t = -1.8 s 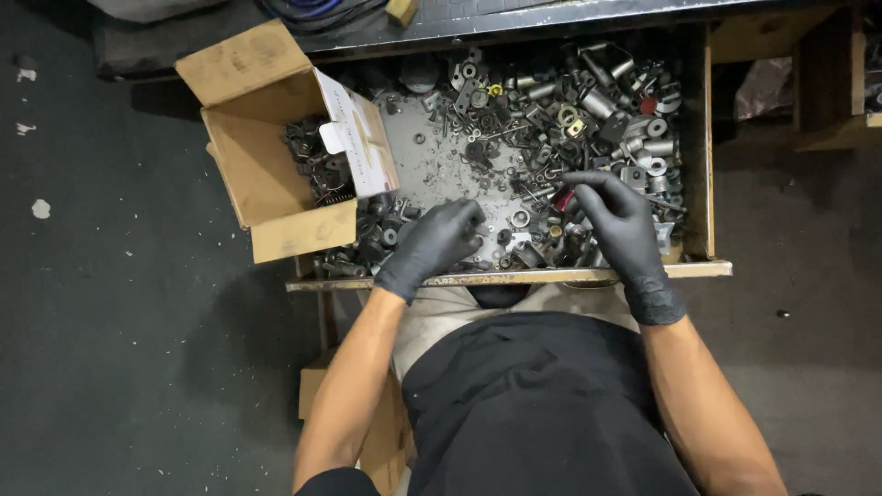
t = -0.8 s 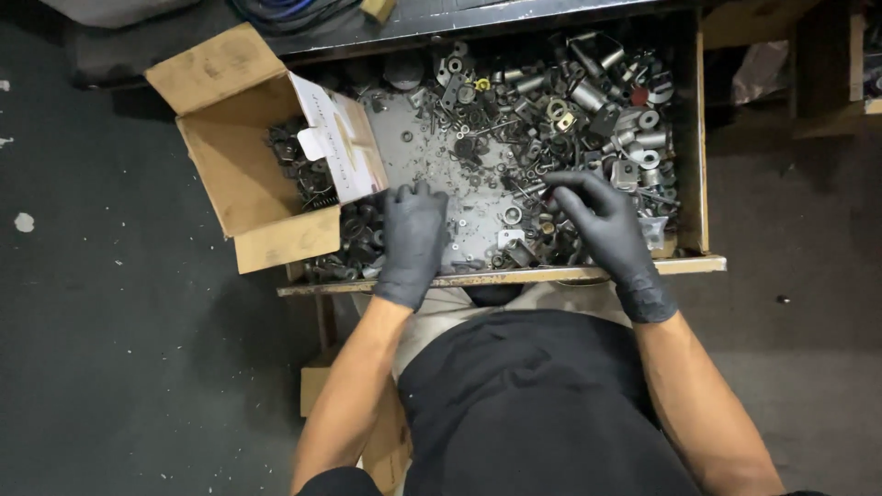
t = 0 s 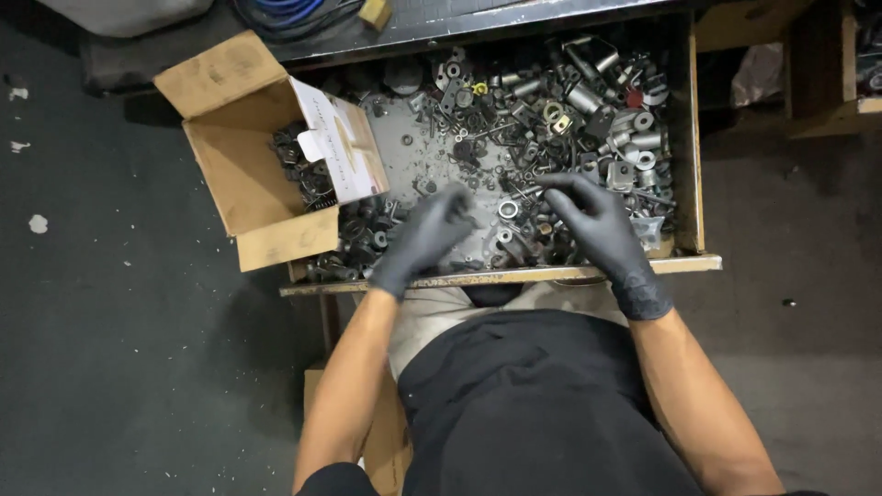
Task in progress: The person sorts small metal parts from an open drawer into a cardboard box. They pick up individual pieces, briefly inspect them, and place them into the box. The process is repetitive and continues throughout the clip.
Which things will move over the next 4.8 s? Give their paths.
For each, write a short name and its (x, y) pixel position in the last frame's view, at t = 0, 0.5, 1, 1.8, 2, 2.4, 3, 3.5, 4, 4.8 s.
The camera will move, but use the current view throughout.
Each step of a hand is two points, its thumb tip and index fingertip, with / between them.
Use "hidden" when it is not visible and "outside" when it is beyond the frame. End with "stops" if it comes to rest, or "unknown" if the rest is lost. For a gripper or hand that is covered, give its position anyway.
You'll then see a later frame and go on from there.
left hand: (476, 233)/(474, 211) (437, 243)/(449, 228) (420, 254)/(418, 238) (410, 237)/(404, 214) (447, 264)/(443, 230) (483, 257)/(481, 245) (486, 251)/(495, 223) (455, 258)/(442, 241) (444, 234)/(445, 223) (500, 231)/(499, 225)
right hand: (547, 194)/(534, 178) (547, 195)/(534, 178) (529, 209)/(521, 191) (501, 245)/(485, 207) (510, 243)/(495, 224) (530, 198)/(519, 175) (529, 190)/(514, 159) (529, 193)/(506, 161) (537, 183)/(513, 148) (526, 180)/(507, 145)

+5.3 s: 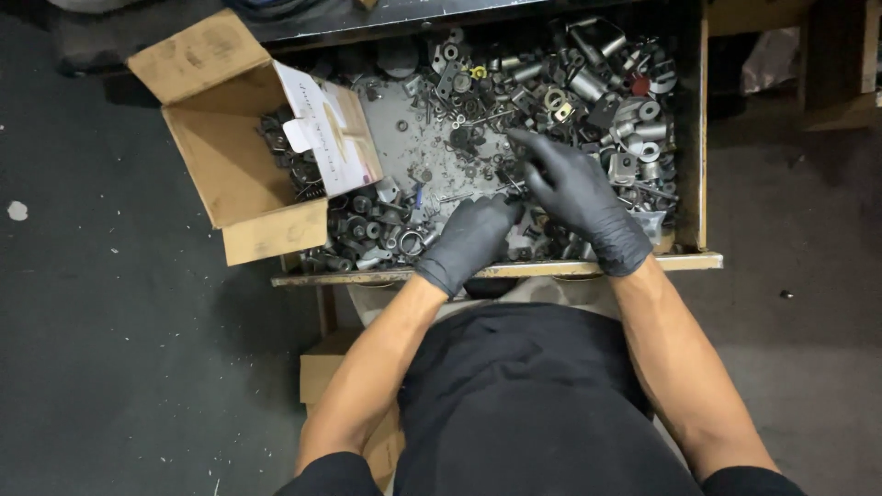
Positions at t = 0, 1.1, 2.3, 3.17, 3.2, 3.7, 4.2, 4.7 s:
left hand: (504, 244)/(513, 221) (452, 265)/(449, 263) (426, 226)/(412, 215) (466, 178)/(453, 156) (466, 181)/(452, 159) (426, 236)/(421, 228) (436, 122)/(422, 113) (456, 129)/(453, 107)
right hand: (528, 174)/(509, 137) (523, 177)/(504, 145) (521, 180)/(507, 145) (516, 170)/(506, 119) (516, 169)/(506, 119) (514, 175)/(505, 126) stops

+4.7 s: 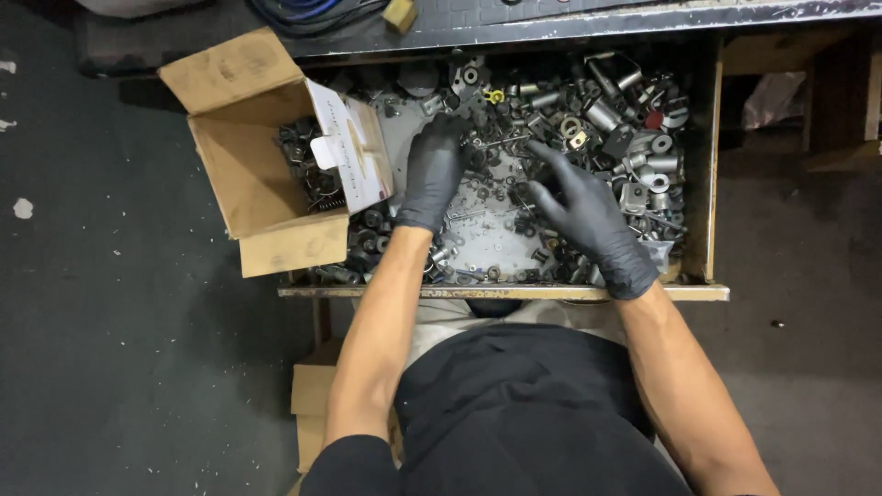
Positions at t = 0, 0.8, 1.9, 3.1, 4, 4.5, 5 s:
left hand: (471, 147)/(469, 125) (484, 156)/(481, 128) (480, 262)/(473, 250) (500, 205)/(515, 184) (483, 208)/(488, 184) (484, 190)/(481, 201) (481, 195)/(475, 195)
right hand: (529, 193)/(525, 150) (534, 193)/(527, 149) (548, 180)/(542, 139) (647, 130)/(647, 98) (625, 131)/(633, 95) (618, 135)/(628, 96) (592, 142)/(590, 112)

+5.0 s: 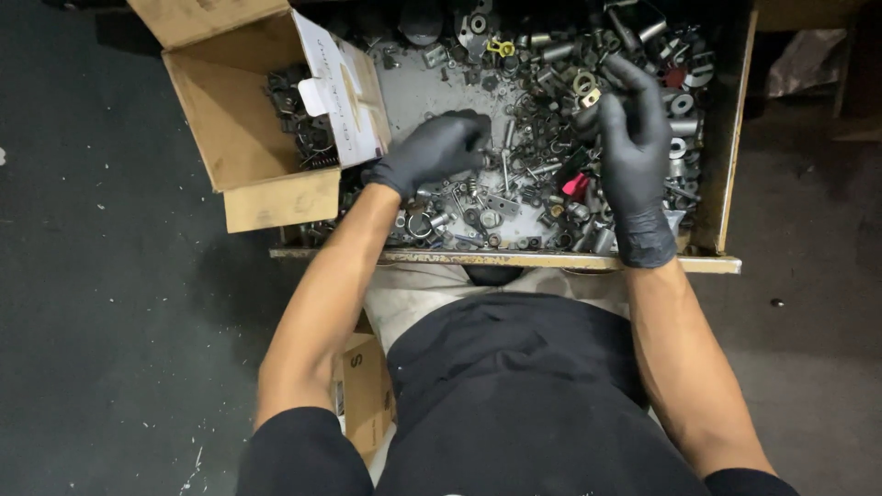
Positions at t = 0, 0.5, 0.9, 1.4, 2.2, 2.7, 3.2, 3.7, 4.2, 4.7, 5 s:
thin wire spring ring: (487, 156) (464, 137) (435, 124) (435, 133) (444, 190) (266, 136) hidden hidden hidden hidden hidden
long silver bolt: hidden hidden hidden (458, 166) (475, 156) (485, 132) (489, 119) (502, 109) hidden hidden hidden
left hand: (484, 158)/(478, 157) (466, 134)/(457, 125) (437, 118)/(434, 120) (432, 118)/(438, 116) (455, 206)/(453, 174) (260, 133)/(255, 115) (243, 136)/(231, 96) (424, 230)/(428, 221) (449, 198)/(455, 182) (433, 214)/(434, 209) (436, 180)/(453, 162)
right hand: (608, 99)/(608, 64) (491, 195)/(483, 172) (457, 211)/(460, 188) (461, 145)/(467, 142) (491, 126)/(496, 133) (522, 93)/(522, 113) (529, 88)/(532, 106) (501, 94)/(509, 102) (493, 123)/(479, 110) (498, 176)/(492, 162) (504, 177)/(495, 169)

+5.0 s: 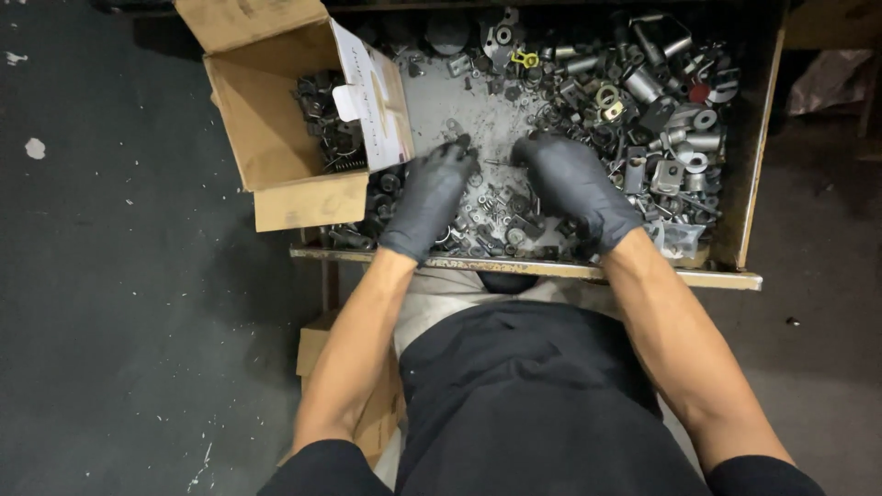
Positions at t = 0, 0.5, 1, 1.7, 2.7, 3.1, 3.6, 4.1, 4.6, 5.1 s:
small flat metal clip: hidden hidden hidden hidden hidden hidden hidden hidden (491, 241) (491, 275)
left hand: (457, 187)/(474, 169) (454, 210)/(443, 187) (455, 218)/(444, 183) (448, 210)/(451, 198) (464, 183)/(472, 186) (510, 219)/(509, 195) (444, 183)/(455, 149) (470, 193)/(471, 182) (491, 246)/(484, 244) (495, 276)/(483, 266)
right hand: (524, 185)/(516, 178) (494, 191)/(496, 175) (495, 190)/(497, 174) (501, 144)/(498, 135) (563, 108)/(540, 84) (599, 124)/(582, 98) (615, 159)/(595, 124) (612, 161)/(590, 126) (611, 166)/(588, 127) (603, 168)/(586, 133)

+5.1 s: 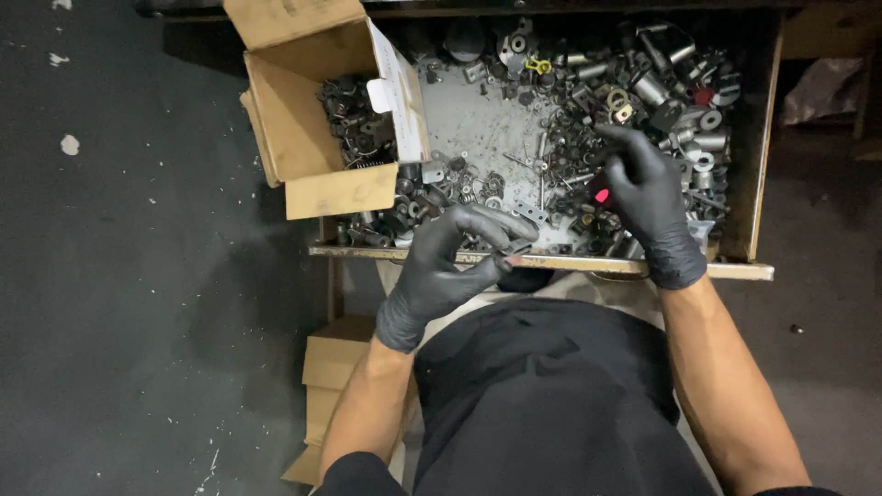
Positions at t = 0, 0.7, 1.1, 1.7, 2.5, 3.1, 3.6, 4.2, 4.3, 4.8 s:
left hand: (521, 251)/(511, 241) (469, 247)/(488, 226) (459, 186)/(465, 189) (468, 203)/(464, 189) (471, 185)/(467, 175) (474, 173)/(479, 155) (462, 165)/(462, 150) (452, 181)/(452, 146) (490, 220)/(504, 188) (498, 200)/(519, 164)
right hand: (613, 164)/(597, 130) (605, 165)/(588, 132) (602, 163)/(588, 129) (596, 174)/(584, 143) (596, 177)/(583, 150) (596, 175)/(581, 147) (590, 172)/(578, 149) (599, 169)/(585, 141) (610, 159)/(599, 131) (637, 146)/(632, 115)

